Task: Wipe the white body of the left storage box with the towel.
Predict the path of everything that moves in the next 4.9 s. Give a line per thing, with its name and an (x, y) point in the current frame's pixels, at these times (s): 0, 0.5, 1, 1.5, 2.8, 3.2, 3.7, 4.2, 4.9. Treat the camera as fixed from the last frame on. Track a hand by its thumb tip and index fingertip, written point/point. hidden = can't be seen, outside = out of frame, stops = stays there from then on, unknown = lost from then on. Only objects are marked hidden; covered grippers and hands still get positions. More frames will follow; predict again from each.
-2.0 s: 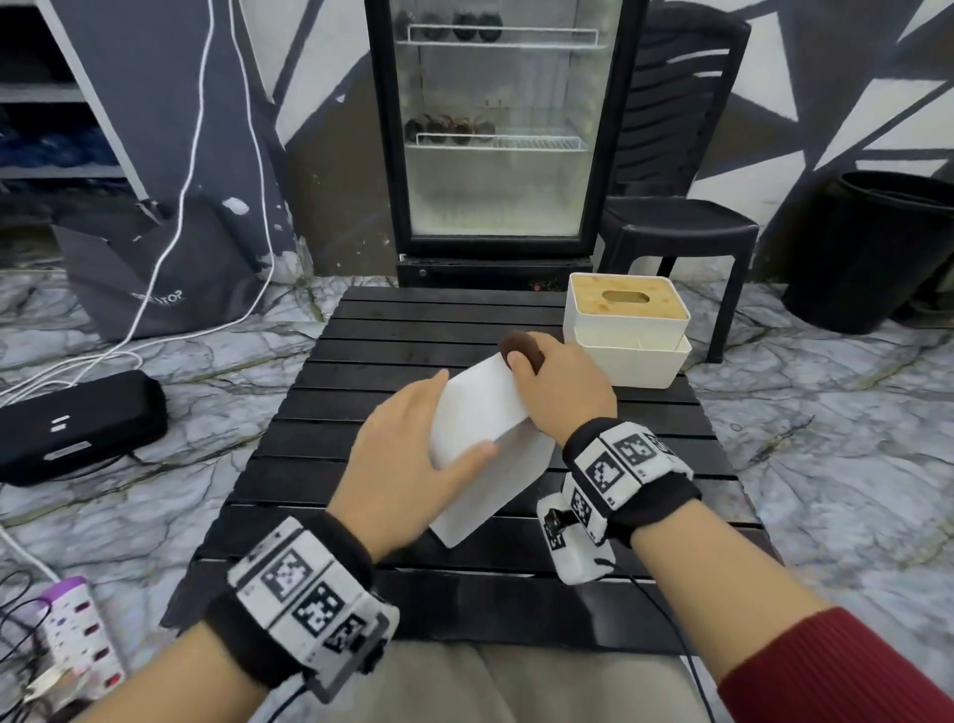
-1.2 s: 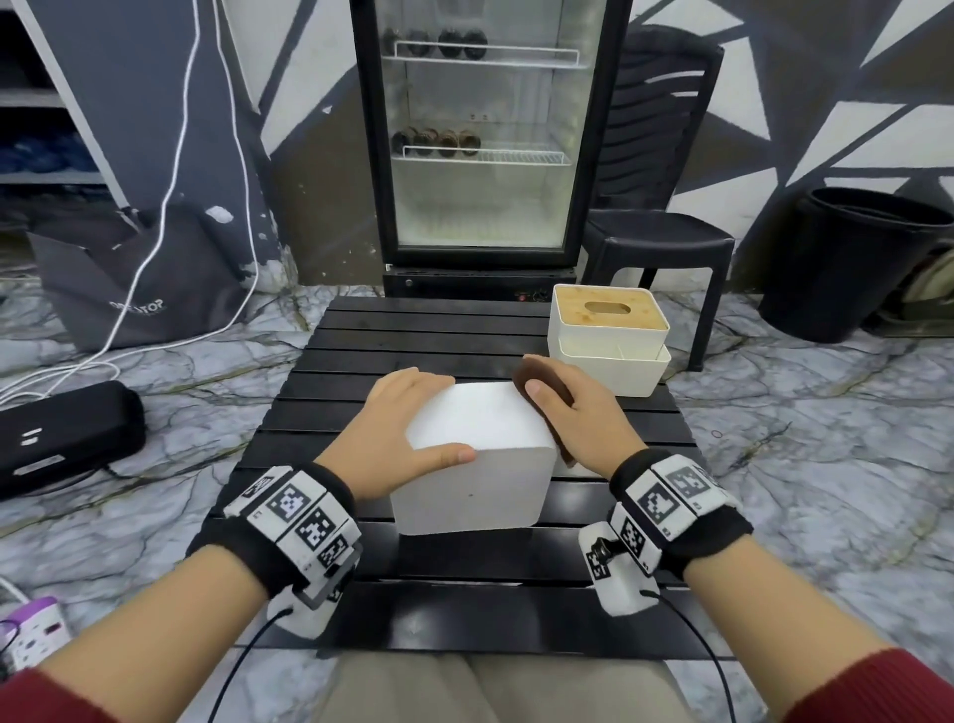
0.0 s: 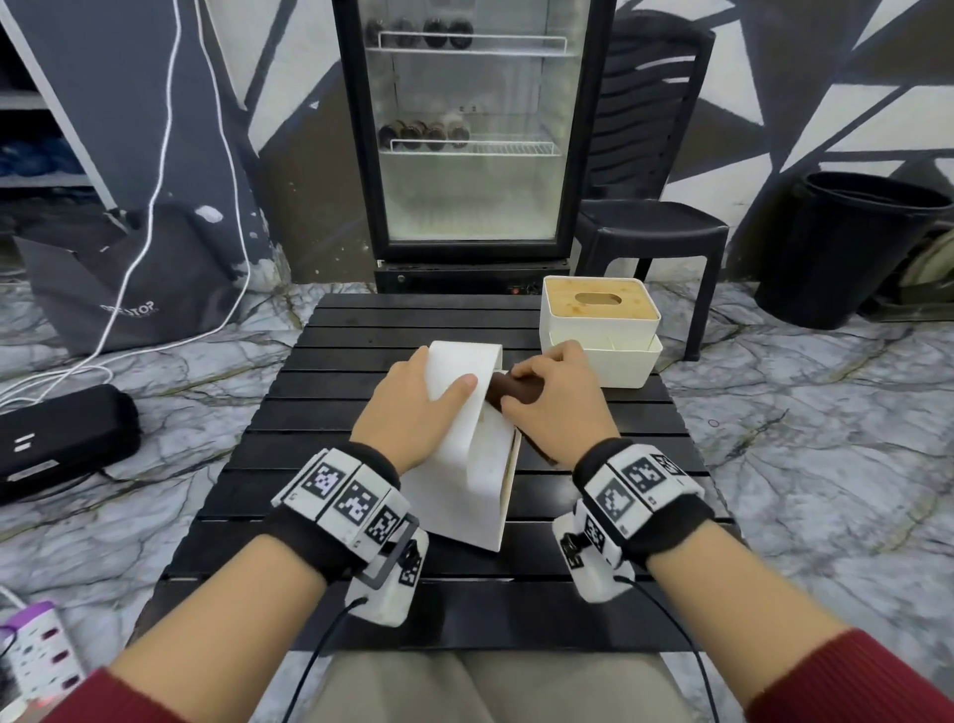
white storage box with wooden lid: (461, 444) (464, 444) (462, 443) (462, 445) (475, 426) (472, 417) stops
brown towel: (511, 391) (512, 407) (515, 387) (513, 412) (539, 408) (531, 429) (525, 420) (524, 431) (525, 434)
left hand: (468, 373)/(442, 361) (468, 379)/(442, 360) (472, 379)/(444, 359) (475, 381)/(442, 366) (490, 370)/(447, 346) (493, 361)/(454, 351) (491, 361)/(452, 343) (491, 361)/(447, 330) (492, 362)/(444, 326)
right hand: (503, 397)/(509, 375) (494, 411)/(480, 387) (501, 385)/(488, 364) (493, 409)/(479, 384) (535, 409)/(522, 383) (495, 432)/(491, 403) (493, 420)/(486, 396) (490, 430)/(480, 409) (489, 436)/(481, 414)

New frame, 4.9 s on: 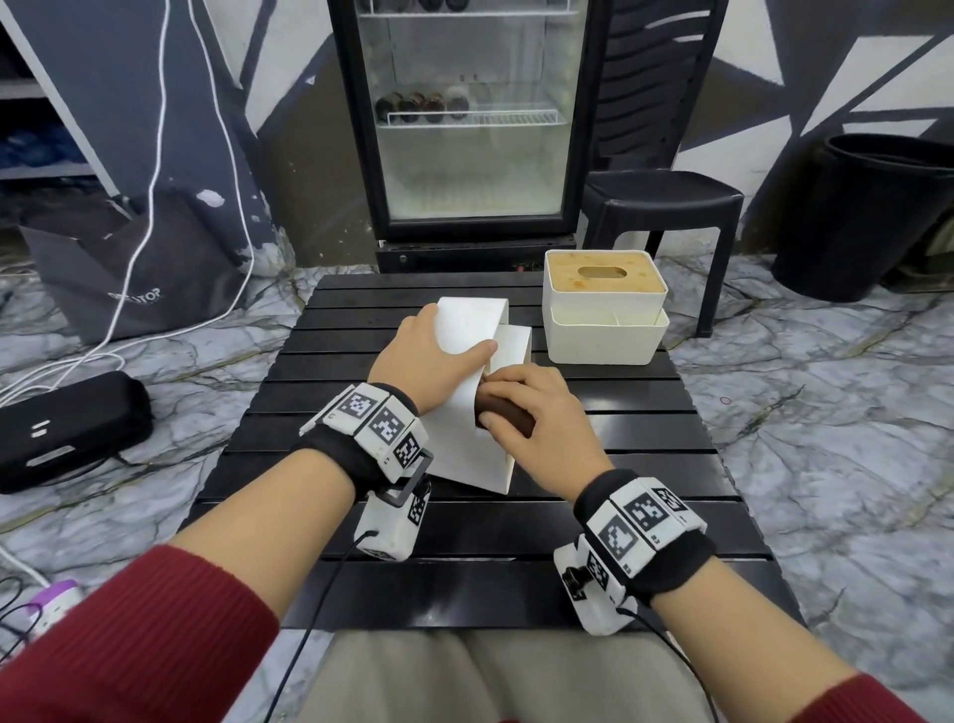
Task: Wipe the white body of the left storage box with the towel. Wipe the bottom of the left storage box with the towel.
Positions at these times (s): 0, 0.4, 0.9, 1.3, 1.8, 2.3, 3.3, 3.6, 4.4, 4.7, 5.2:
white storage box with wooden lid: (467, 397) (473, 399) (462, 410) (461, 409) (461, 410) (468, 400) (487, 412) (488, 414) (482, 435) stops
brown towel: (502, 408) (521, 413) (619, 471) (635, 508) (635, 508) (635, 508) (635, 508) (618, 485) (546, 443) (517, 467) (520, 379)
left hand: (488, 338)/(439, 302) (489, 346)/(457, 308) (442, 366)/(420, 311) (422, 359)/(395, 325) (415, 357)/(407, 343) (409, 416)/(395, 369) (472, 434)/(431, 366) (465, 438)/(420, 368) (449, 391)/(411, 356) (446, 386)/(418, 351) (447, 388)/(418, 352)
right hand: (484, 414)/(476, 392) (522, 425)/(506, 403) (624, 473)/(614, 461) (611, 453)/(608, 436) (489, 344)/(515, 320) (508, 413)/(526, 358) (586, 417)/(589, 389) (604, 493)/(589, 451) (553, 427)/(526, 408) (521, 473)/(505, 438) (531, 390)/(520, 370)

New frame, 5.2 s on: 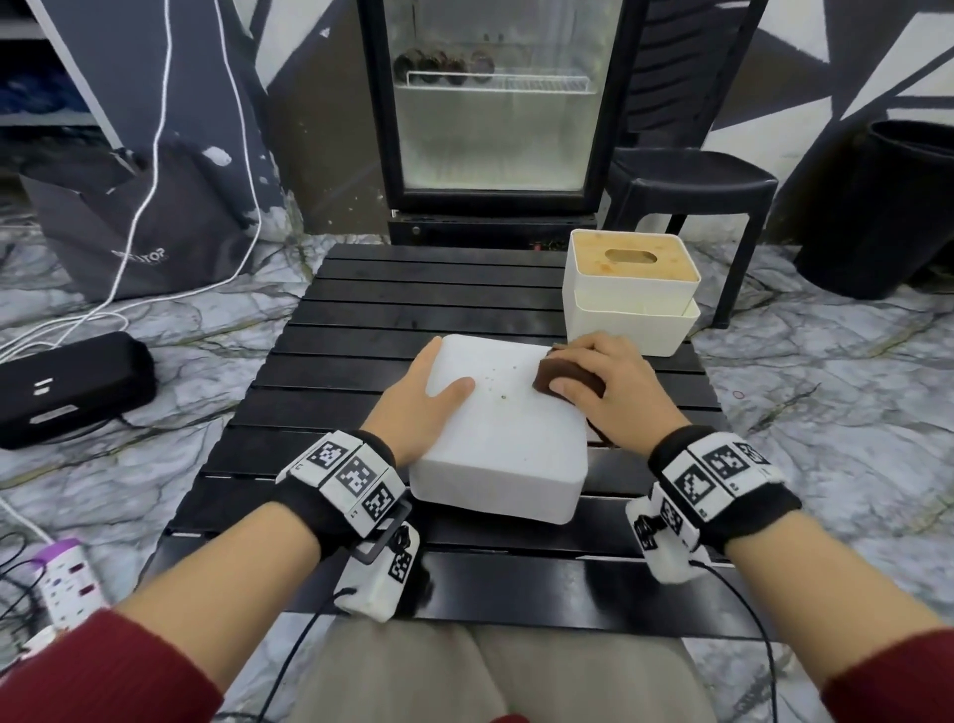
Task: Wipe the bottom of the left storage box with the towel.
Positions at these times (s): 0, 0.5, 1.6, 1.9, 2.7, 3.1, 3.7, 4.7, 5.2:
white storage box with wooden lid: (502, 425) (503, 426) (499, 428) (502, 428) (498, 428) (471, 420) (474, 428) (484, 427) (475, 428)
brown towel: (565, 377) (560, 342) (513, 394) (518, 356) (530, 352) (516, 403) (497, 429) (502, 326) (451, 414)
left hand: (465, 373)/(434, 332) (468, 372)/(437, 332) (467, 375)/(441, 331) (467, 375)/(441, 332) (485, 430)/(448, 336) (428, 377)/(366, 341) (453, 363)/(412, 326) (456, 362)/(424, 332) (453, 363)/(417, 328)
right hand: (555, 380)/(543, 358) (558, 349)/(545, 331) (516, 398)/(495, 369) (523, 365)/(508, 339) (540, 352)/(533, 331) (525, 396)/(507, 373) (502, 433)/(483, 406) (520, 339)/(507, 319) (473, 433)/(452, 404)

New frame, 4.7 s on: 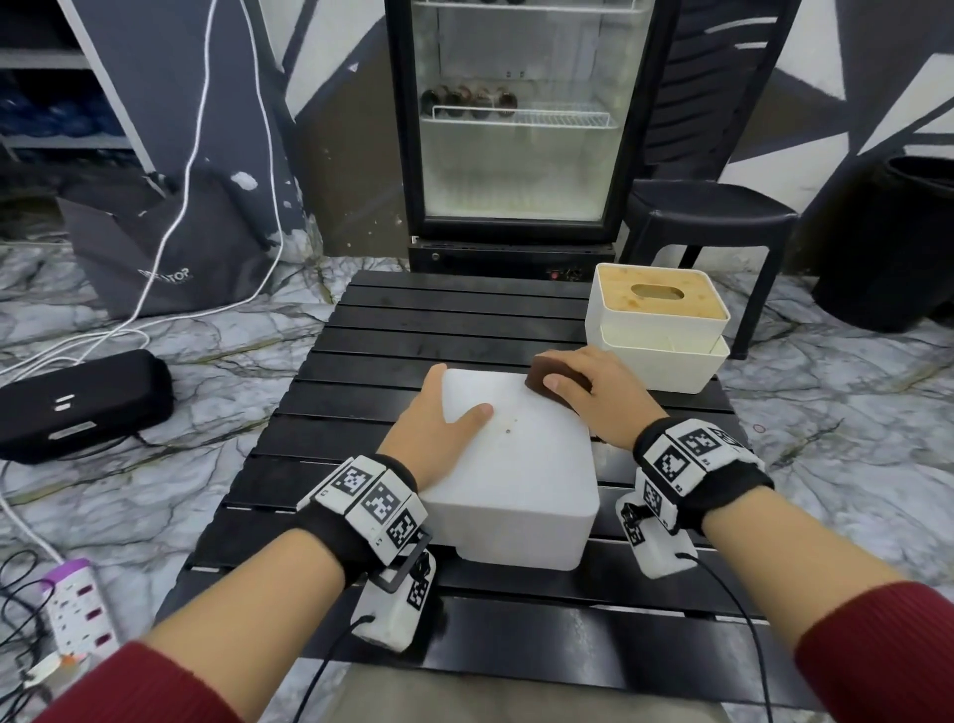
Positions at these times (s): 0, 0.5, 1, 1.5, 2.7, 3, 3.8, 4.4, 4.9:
white storage box with wooden lid: (511, 465) (503, 466) (508, 468) (511, 465) (477, 466) (485, 461) (495, 461) stops
brown towel: (552, 377) (515, 475) (517, 426) (525, 385) (536, 469) (509, 500) (498, 377) (532, 379) (553, 420)
left hand: (486, 398)/(452, 366) (482, 399)/(445, 361) (479, 397)/(443, 360) (481, 399)/(446, 363) (455, 407)/(393, 368) (462, 401)/(430, 368) stops
right hand: (550, 376)/(536, 355) (507, 477)/(484, 445) (515, 431)/(493, 399) (522, 391)/(510, 365) (532, 457)/(510, 418) (504, 493)/(478, 453) (501, 376)/(485, 352) (539, 381)/(526, 352) (555, 419)/(543, 389)

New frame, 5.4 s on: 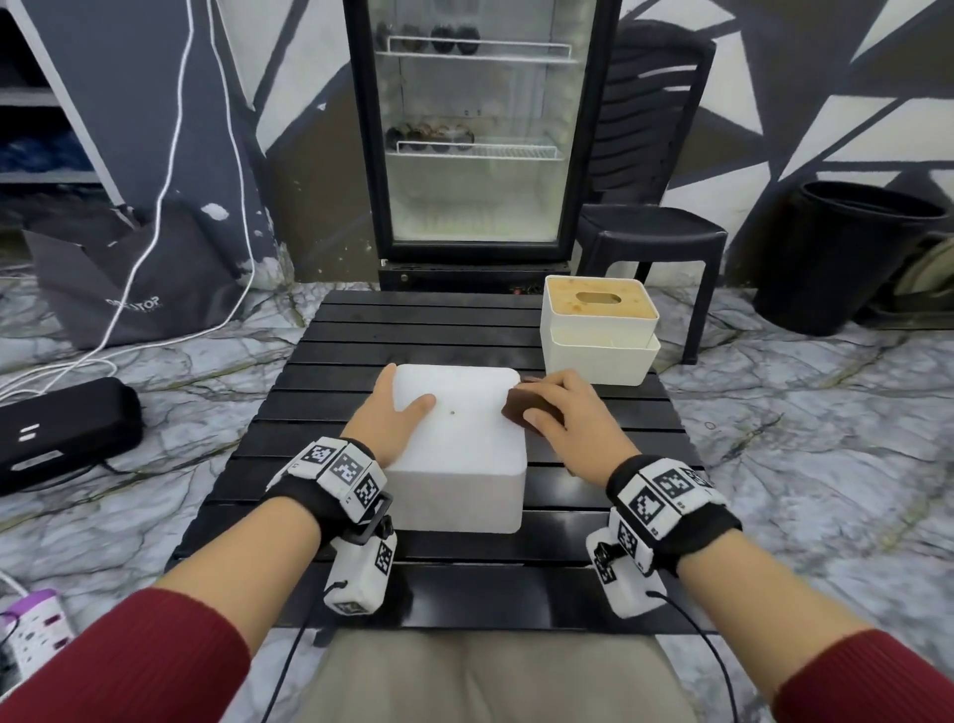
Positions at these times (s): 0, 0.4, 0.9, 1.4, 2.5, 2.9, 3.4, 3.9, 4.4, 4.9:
white storage box with wooden lid: (456, 446) (473, 448) (488, 452) (488, 453) (479, 403) (478, 403) (478, 409) (481, 415) (422, 367) (368, 333)
brown towel: (528, 405) (622, 475) (631, 486) stops
left hand: (427, 392)/(389, 362) (441, 396)/(400, 366) (453, 388)/(412, 366) (453, 398)/(448, 377) (435, 412)/(434, 351) (431, 369)/(426, 329) (448, 380)/(405, 330) (449, 426)/(417, 356) (388, 392)/(371, 323) (338, 375)/(329, 307)
right hand: (529, 410)/(516, 386) (621, 476)/(606, 454) (608, 466)/(604, 444) (520, 403)/(537, 380) (510, 412)/(523, 353) (521, 369)/(531, 327) (509, 374)/(546, 320) (514, 418)/(537, 352) (445, 387)/(473, 328) (396, 357)/(401, 319)

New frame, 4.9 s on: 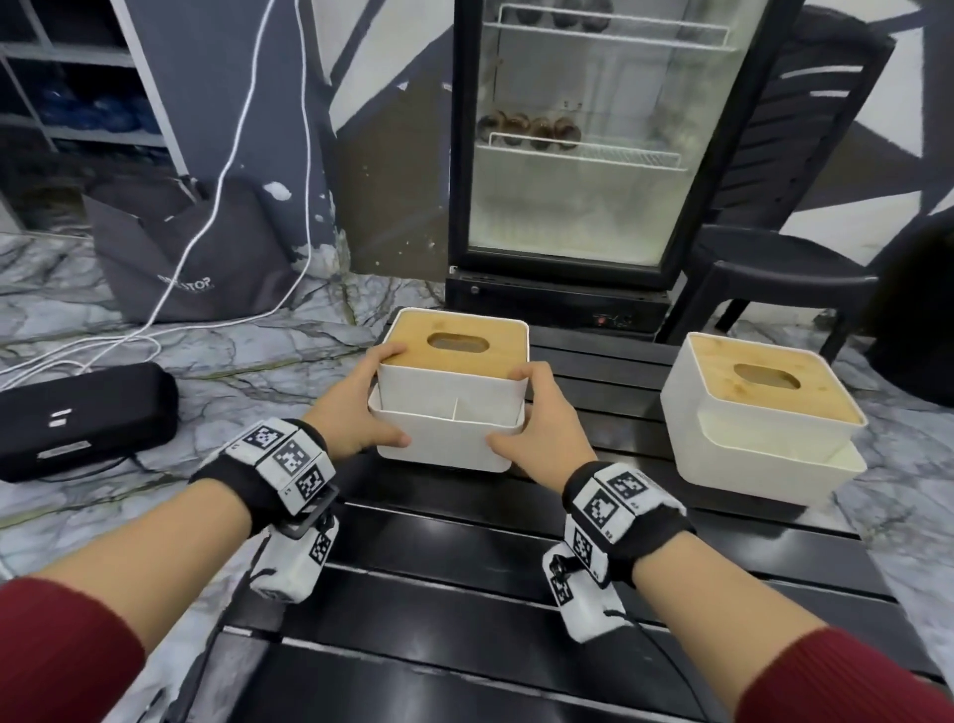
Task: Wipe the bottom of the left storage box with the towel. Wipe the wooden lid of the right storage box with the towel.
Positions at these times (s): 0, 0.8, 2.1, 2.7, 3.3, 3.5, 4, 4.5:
white storage box with wooden lid: (450, 389) (434, 383) stops
cream storage box with wooden lid: (762, 417) (762, 417) (762, 419) (755, 421) (706, 497) (682, 569) (655, 619) (645, 605)
left hand: (408, 445)/(405, 349) (392, 434)/(389, 339) (741, 469)/(699, 370) (727, 454)/(700, 366) (659, 570)/(632, 438) (626, 653)/(600, 503) outside/(573, 557) (615, 604)/(532, 496)
right hand: (490, 437)/(504, 385) (470, 436)/(481, 374) (805, 488)/(846, 408) (816, 480)/(839, 406) (794, 596)/(819, 478) (774, 682)/(797, 549) outside/(768, 621) (830, 697)/(856, 593)

